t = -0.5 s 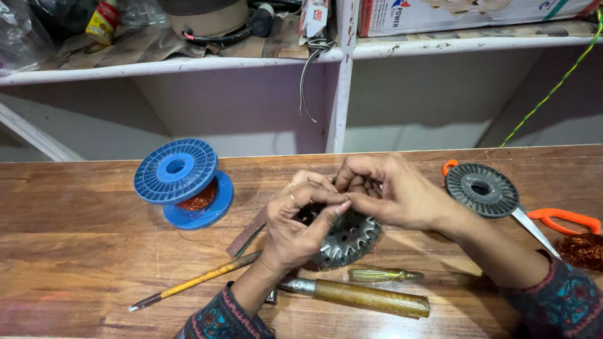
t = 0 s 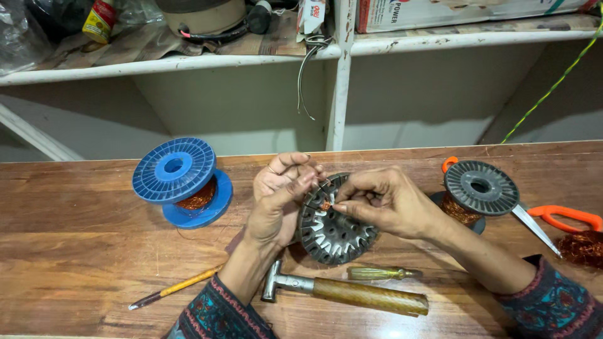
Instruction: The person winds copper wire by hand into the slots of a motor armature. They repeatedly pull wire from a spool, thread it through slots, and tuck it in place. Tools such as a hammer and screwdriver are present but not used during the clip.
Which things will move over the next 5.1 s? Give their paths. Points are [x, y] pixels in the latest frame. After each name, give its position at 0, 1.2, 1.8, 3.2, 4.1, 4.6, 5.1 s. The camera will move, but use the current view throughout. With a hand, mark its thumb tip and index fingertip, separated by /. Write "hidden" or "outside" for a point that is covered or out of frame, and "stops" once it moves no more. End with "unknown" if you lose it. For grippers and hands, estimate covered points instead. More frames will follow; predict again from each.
round slotted metal motor armature: [338, 221] [357, 210] [348, 217] [348, 216] [349, 217] [343, 218] [342, 221]
thin copper wire strand: [328, 191] [351, 174] [336, 177] [345, 197] [345, 197] [338, 209] [339, 213]
left hand: [306, 179]/[304, 160] [328, 155]/[325, 148] [329, 171]/[326, 162] [335, 184]/[338, 174] [328, 192]/[335, 183] [328, 196]/[329, 186] [324, 200]/[329, 189]
right hand: [343, 210]/[340, 206] [354, 187]/[366, 195] [354, 191]/[354, 194] [355, 198]/[366, 185] [358, 202]/[354, 193] [352, 216]/[348, 206] [350, 222]/[352, 216]

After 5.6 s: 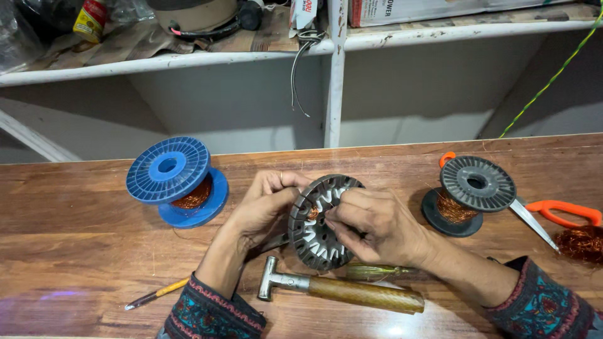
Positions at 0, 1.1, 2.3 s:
thin copper wire strand: [321, 216] [360, 212] [340, 194]
left hand: [301, 198]/[316, 190] [314, 209]/[311, 200] [302, 182]/[303, 207]
right hand: [336, 228]/[336, 219] [395, 226]/[382, 225] [350, 202]/[360, 189]

